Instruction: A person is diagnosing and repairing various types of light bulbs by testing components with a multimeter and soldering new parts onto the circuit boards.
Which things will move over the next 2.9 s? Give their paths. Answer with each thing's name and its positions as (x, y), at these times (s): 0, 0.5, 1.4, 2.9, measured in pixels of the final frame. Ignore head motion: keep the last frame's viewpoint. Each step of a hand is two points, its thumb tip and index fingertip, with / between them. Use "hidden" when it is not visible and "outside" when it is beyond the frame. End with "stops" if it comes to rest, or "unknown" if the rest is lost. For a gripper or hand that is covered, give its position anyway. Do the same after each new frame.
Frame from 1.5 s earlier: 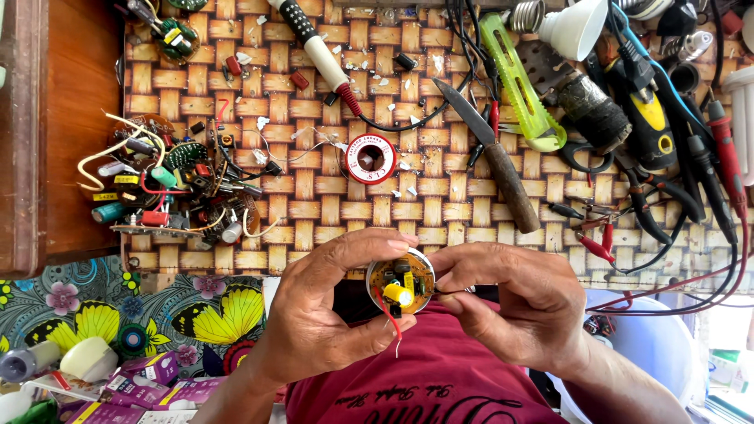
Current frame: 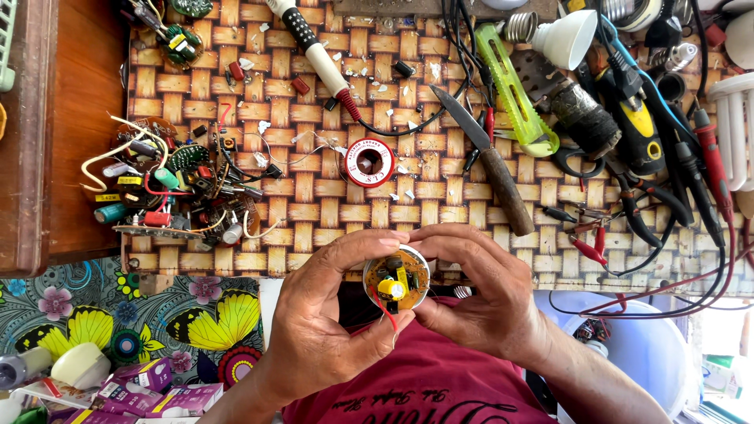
white bulb base with exposed round circuit board: (396, 279) (396, 278) (396, 278) (382, 263)
left hand: (410, 310)/(390, 247) (410, 307)/(392, 244) (412, 310)/(391, 245) (398, 291)/(368, 235)
right hand: (402, 293)/(415, 252) (406, 294)/(415, 249) (403, 293)/(410, 248) (521, 223)/(516, 217)

